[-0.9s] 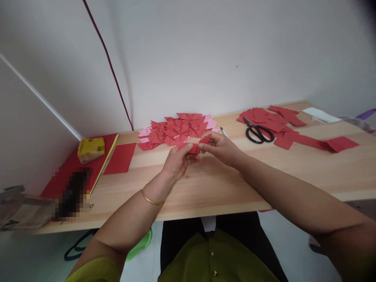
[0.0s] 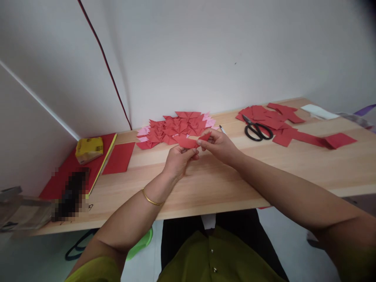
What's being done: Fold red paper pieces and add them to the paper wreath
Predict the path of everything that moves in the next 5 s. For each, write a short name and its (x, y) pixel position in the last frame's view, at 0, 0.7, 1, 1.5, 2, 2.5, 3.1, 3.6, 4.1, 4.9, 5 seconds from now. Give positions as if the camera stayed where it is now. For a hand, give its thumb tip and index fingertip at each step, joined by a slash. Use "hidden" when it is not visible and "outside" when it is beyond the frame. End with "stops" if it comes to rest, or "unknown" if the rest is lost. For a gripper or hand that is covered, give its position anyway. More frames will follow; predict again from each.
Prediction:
left hand: (198, 150)/(197, 147) (193, 145)/(190, 149) (193, 145)/(190, 148) (195, 146)/(193, 148) (195, 148)/(194, 147) (194, 146)/(191, 151) (192, 144)/(190, 149) (195, 148)/(194, 151) stops
right hand: (197, 143)/(202, 142) (196, 145)/(199, 143) (195, 149)/(198, 146) (195, 145)/(199, 145) (196, 149)/(198, 146) (195, 149)/(198, 148) (195, 149)/(199, 148) (195, 150)/(199, 150) (195, 152)/(199, 154) (194, 152)/(198, 147) (193, 155)/(198, 148)

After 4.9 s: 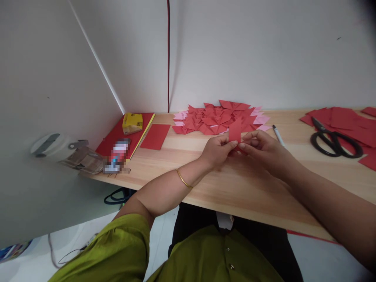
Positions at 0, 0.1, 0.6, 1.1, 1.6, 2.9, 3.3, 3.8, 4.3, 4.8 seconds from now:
folded red paper piece: (236, 135) (237, 136) (242, 132) (248, 137) (240, 153) (240, 157) (243, 157) (243, 145) (244, 138) (244, 138)
left hand: (241, 141)/(238, 147) (241, 142)/(237, 148) (241, 141)/(236, 143) (241, 142)/(239, 145) (237, 144)/(235, 146) (241, 145)/(237, 151) (246, 147)/(240, 150) (240, 139)/(233, 142) (246, 146)/(242, 145) (248, 148)/(246, 147)
right hand: (239, 147)/(243, 143) (238, 149)/(243, 144) (239, 145)/(242, 145) (244, 144)/(239, 143) (245, 144)/(241, 140) (246, 147)/(245, 152) (247, 147)/(252, 152) (249, 139)/(251, 144) (252, 139)/(248, 140) (249, 140)/(248, 145)

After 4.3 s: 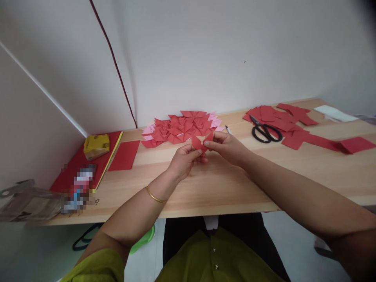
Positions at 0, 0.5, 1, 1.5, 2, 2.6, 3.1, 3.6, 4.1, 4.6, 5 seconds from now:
right hand: (205, 144)/(204, 145) (204, 145)/(206, 149) (202, 146)/(204, 146) (205, 142)/(207, 153) (203, 147)/(206, 152) (203, 147)/(205, 152) (204, 145)/(205, 150) (202, 149)/(204, 153) (202, 146)/(203, 150) stops

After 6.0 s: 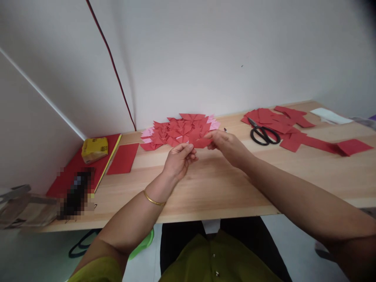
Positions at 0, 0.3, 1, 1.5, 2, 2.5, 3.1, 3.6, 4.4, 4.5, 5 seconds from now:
folded red paper piece: (199, 142) (201, 143) (201, 146) (203, 148) (204, 148) (199, 147) (198, 148) (198, 149) (200, 144) stops
left hand: (194, 145)/(191, 149) (200, 151)/(198, 151) (202, 153)/(199, 157) (201, 153)/(201, 155) (200, 153)/(203, 151) (199, 150)/(199, 149) (200, 152)/(200, 151) (201, 154)/(201, 152) (203, 154)/(200, 158) (204, 155)/(202, 157) (200, 154)/(200, 155)
right hand: (210, 137)/(205, 139) (202, 151)/(200, 150) (201, 152)/(201, 152) (201, 154)/(203, 157) (204, 152)/(204, 154) (203, 151)/(204, 153) (202, 152)/(202, 154) (202, 151)/(202, 154) (203, 150)/(203, 151) (202, 151)/(203, 152) (201, 154)/(202, 154)

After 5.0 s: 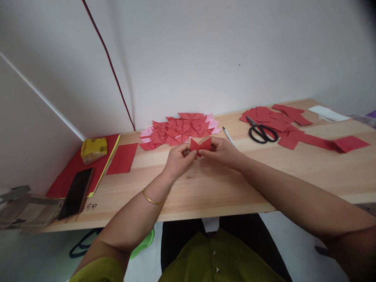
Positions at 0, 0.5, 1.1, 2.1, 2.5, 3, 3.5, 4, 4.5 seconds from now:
right hand: (200, 153)/(201, 153) (199, 152)/(201, 153) (200, 151)/(202, 153) (198, 151)/(198, 151) (200, 147)/(203, 155) (204, 141)/(203, 151) (202, 148)/(202, 142) (201, 149)/(207, 155) (201, 146)/(206, 152)

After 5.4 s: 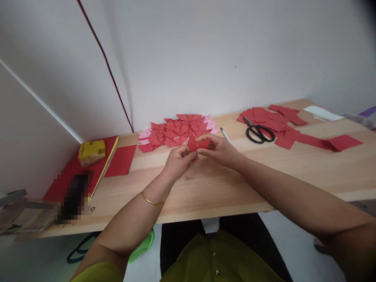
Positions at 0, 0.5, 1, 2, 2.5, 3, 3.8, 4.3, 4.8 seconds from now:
right hand: (199, 151)/(198, 145) (204, 153)/(199, 154) (205, 154)/(202, 156) (202, 153)/(203, 149) (201, 153)/(201, 147) (202, 151)/(202, 146) (202, 151)/(201, 146) (202, 152)/(200, 147) (200, 152)/(200, 149)

